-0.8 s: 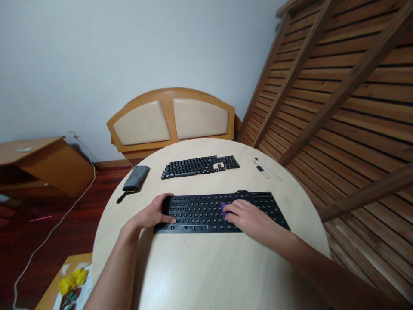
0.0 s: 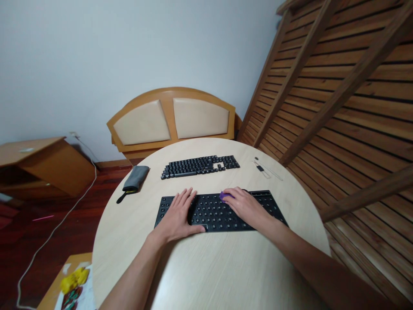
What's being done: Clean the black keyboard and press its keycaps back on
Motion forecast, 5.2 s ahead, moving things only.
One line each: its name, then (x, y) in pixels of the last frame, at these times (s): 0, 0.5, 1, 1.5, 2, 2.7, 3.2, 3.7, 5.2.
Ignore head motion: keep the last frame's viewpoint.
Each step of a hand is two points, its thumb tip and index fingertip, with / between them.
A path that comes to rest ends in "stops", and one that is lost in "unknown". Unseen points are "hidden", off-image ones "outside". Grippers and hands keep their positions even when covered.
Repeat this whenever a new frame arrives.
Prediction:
purple cleaning cloth: (224, 196) (225, 198) (228, 202) (233, 205) (239, 221) (231, 206) (217, 210) (199, 207) (197, 203)
left hand: (204, 230)/(197, 192) (203, 229)/(197, 194) (203, 229)/(197, 195) (203, 229)/(197, 194) (203, 228)/(196, 195) (204, 229)/(197, 195) (202, 212)/(198, 194) (204, 203)/(201, 202) (194, 203)/(199, 201)
right hand: (227, 202)/(223, 201) (228, 203)/(225, 203) (233, 209)/(228, 209) (238, 212)/(234, 214) (247, 227)/(240, 230) (232, 210)/(228, 213) (216, 202)/(212, 203) (206, 205)/(205, 206) (219, 229)/(214, 201)

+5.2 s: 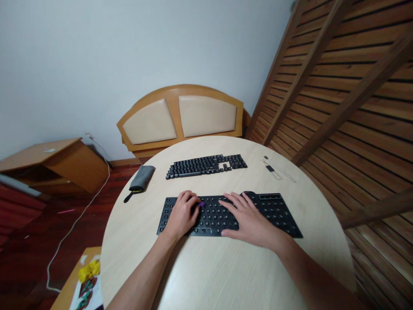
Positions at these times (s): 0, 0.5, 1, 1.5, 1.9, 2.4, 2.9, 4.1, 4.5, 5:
purple cleaning cloth: (201, 205) (203, 203) (202, 205) (203, 208) (204, 212) (205, 215) (209, 220) (194, 195) stops
left hand: (198, 205)/(203, 203) (202, 206)/(205, 206) (202, 209)/(205, 210) (203, 210)/(206, 211) (203, 215)/(207, 216) (205, 220)/(209, 221) (207, 226)/(212, 228) (195, 201)/(196, 202) (193, 196)/(194, 198) (194, 197)/(196, 197)

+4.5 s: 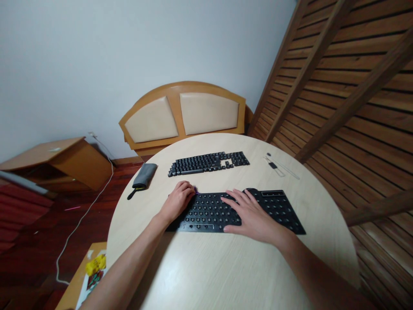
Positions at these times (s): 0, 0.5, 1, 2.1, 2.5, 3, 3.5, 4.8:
purple cleaning cloth: (195, 190) (197, 191) (199, 194) (201, 204) (203, 209) (207, 214) (194, 197) (193, 193)
left hand: (195, 193)/(196, 195) (196, 194)/(199, 194) (199, 200)/(202, 202) (201, 208)/(205, 209) (202, 214)/(206, 216) (203, 218)/(208, 221) (189, 199)/(194, 200) (192, 198)/(194, 201)

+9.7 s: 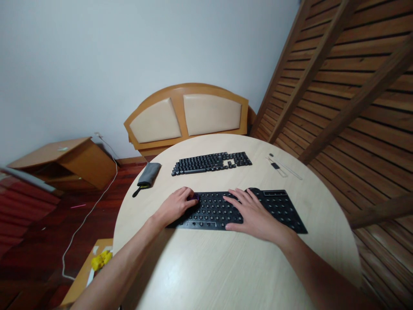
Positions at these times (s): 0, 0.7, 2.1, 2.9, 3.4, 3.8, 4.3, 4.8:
purple cleaning cloth: (196, 198) (201, 209) (188, 193) (190, 198) (191, 201) (198, 209) (184, 191) (188, 193)
left hand: (193, 202)/(199, 202) (195, 212)/(203, 216) (185, 199)/(190, 198) (189, 203)/(193, 202) (189, 202)/(196, 204) (193, 212)/(200, 214) (178, 190)/(185, 188) (188, 196)/(191, 198)
right hand: (227, 226)/(223, 198) (227, 227)/(224, 198) (226, 226)/(224, 198) (226, 226)/(224, 198) (227, 226)/(224, 198) (230, 224)/(225, 197) (235, 221)/(228, 195) (234, 221)/(227, 195)

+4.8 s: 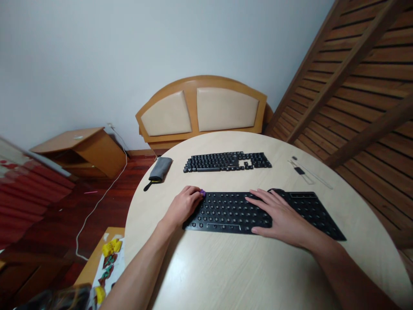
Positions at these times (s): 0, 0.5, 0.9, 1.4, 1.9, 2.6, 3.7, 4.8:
purple cleaning cloth: (202, 193) (202, 196) (199, 196) (196, 195) (195, 194) (201, 198) (200, 203) (204, 210)
left hand: (202, 197)/(205, 198) (201, 202)/(205, 201) (197, 196)/(199, 197) (196, 196)/(198, 197) (194, 192)/(195, 196) (202, 200)/(205, 202) (204, 204)/(205, 206) (206, 214)/(206, 218)

